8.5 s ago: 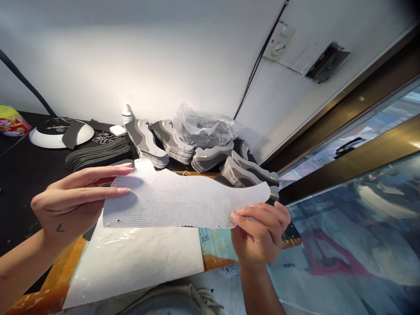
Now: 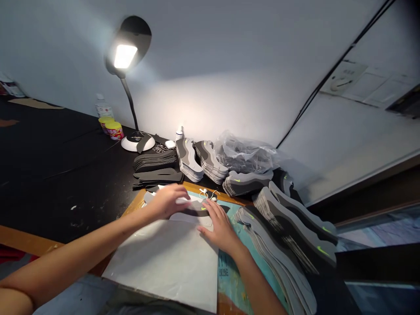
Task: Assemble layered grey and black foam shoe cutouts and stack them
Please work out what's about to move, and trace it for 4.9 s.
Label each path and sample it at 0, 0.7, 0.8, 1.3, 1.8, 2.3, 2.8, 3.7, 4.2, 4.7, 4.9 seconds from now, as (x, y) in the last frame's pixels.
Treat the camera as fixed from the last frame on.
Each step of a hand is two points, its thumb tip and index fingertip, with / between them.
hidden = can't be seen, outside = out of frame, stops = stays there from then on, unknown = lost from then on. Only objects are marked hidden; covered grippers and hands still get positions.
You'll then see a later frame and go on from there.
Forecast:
grey shoe panel with green logo and white backing: (184, 208) (175, 210) (175, 210) (181, 202) (183, 206) stops
black foam strip: (157, 175) (164, 173) (167, 174) (181, 216) (183, 221) stops
left hand: (189, 204)/(188, 199) (167, 176)/(168, 170) (169, 179)/(171, 172) (182, 221)/(188, 213) (183, 224)/(189, 216) (184, 224)/(190, 217) (184, 224)/(190, 216) (184, 223)/(190, 217) (184, 223)/(190, 216) (183, 214)/(188, 212) (182, 215)/(186, 215)
right hand: (201, 228)/(201, 205) (199, 231)/(200, 206) (196, 231)/(197, 206) (208, 212)/(205, 211) (203, 218)/(201, 219) (202, 218)/(200, 218) (206, 216)/(203, 215) (204, 218)/(204, 217) (194, 231)/(195, 221) (194, 229)/(194, 220) (192, 226)/(194, 221)

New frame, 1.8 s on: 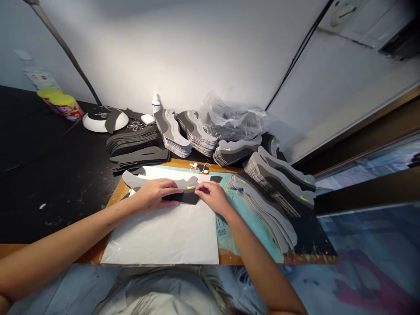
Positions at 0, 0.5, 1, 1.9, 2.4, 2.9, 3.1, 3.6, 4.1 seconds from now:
black foam strip: (176, 198) (176, 197) (177, 198) (176, 198) (177, 198) (175, 195) (175, 197) (170, 195) (165, 196)
left hand: (177, 200)/(182, 192) (178, 200)/(183, 192) (178, 200)/(182, 192) (178, 200)/(183, 193) (178, 199)/(183, 192) (175, 191)/(180, 188) (174, 192)/(179, 191) (174, 193)/(177, 194) (167, 190)/(171, 188)
right hand: (196, 191)/(195, 192) (195, 192)/(193, 192) (199, 189)/(196, 189) (197, 191)/(197, 191) (189, 204)/(188, 195) (188, 203)/(188, 195) (187, 201)/(188, 195) (176, 202)/(181, 199) (174, 198)/(180, 199)

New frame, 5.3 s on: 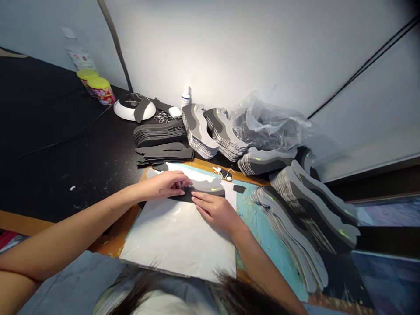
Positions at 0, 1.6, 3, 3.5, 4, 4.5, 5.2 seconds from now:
grey shoe panel with green logo and white backing: (196, 186) (194, 187) (200, 188) (192, 180) (186, 180) (192, 182) (192, 183)
black foam strip: (184, 197) (193, 199) (195, 197) (193, 192) (195, 195) (195, 197) (201, 198)
left hand: (187, 192)/(193, 188) (187, 201)/(195, 193) (193, 203)/(199, 186) (190, 192)/(191, 173) (192, 190)/(188, 179) (197, 190)/(193, 176) (196, 197)/(195, 177)
right hand: (198, 206)/(189, 200) (233, 189)/(220, 180) (201, 208)/(202, 186) (213, 190)/(233, 169) (202, 206)/(193, 210) (204, 205)/(194, 208) (216, 189)/(211, 199)

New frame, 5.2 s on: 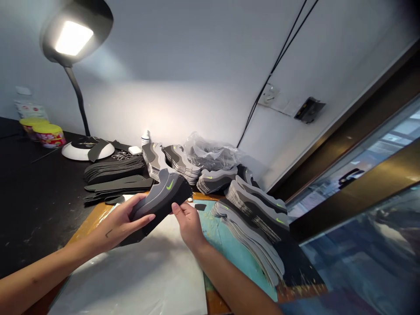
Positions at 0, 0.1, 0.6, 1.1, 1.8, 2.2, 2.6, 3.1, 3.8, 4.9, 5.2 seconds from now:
grey shoe panel with green logo and white backing: (150, 203) (150, 204) (134, 212) (137, 240) (145, 236) (155, 213) (160, 199) (153, 210) (187, 213) (239, 225) (235, 224)
black foam strip: (159, 216) (160, 216) (151, 221) (157, 230) (157, 218) (157, 193) (158, 194) (158, 195) (190, 197) (246, 218) (242, 216)
left hand: (155, 214)/(154, 199) (155, 216)/(155, 199) (153, 221)/(153, 209) (142, 203)/(145, 201) (124, 191)/(135, 197) (133, 186)/(136, 184) (138, 204)/(140, 200) (137, 193)/(132, 199) (129, 190)/(139, 191) (141, 198)/(144, 205) (142, 200)/(144, 209)
right hand: (173, 203)/(171, 216) (174, 200)/(174, 216) (158, 198)/(167, 211) (152, 201)/(166, 215) (156, 191)/(156, 200) (161, 197)/(162, 197) (187, 198)/(175, 191) (160, 211)/(170, 184) (190, 218)/(200, 189) (231, 226)/(239, 207) (232, 227)/(238, 208)

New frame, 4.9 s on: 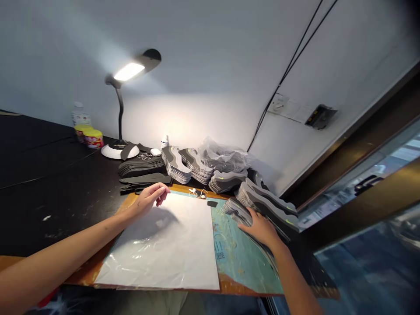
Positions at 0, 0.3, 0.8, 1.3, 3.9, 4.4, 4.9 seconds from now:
left hand: (166, 188)/(167, 195) (167, 189)/(167, 198) (153, 186)/(151, 182) (143, 182)/(146, 180) unknown
right hand: (241, 223)/(248, 207) (241, 224)/(247, 208) (239, 221)/(248, 199) (191, 213)/(185, 206) (190, 217)/(185, 218) (190, 218)/(184, 220) (190, 214)/(186, 209)

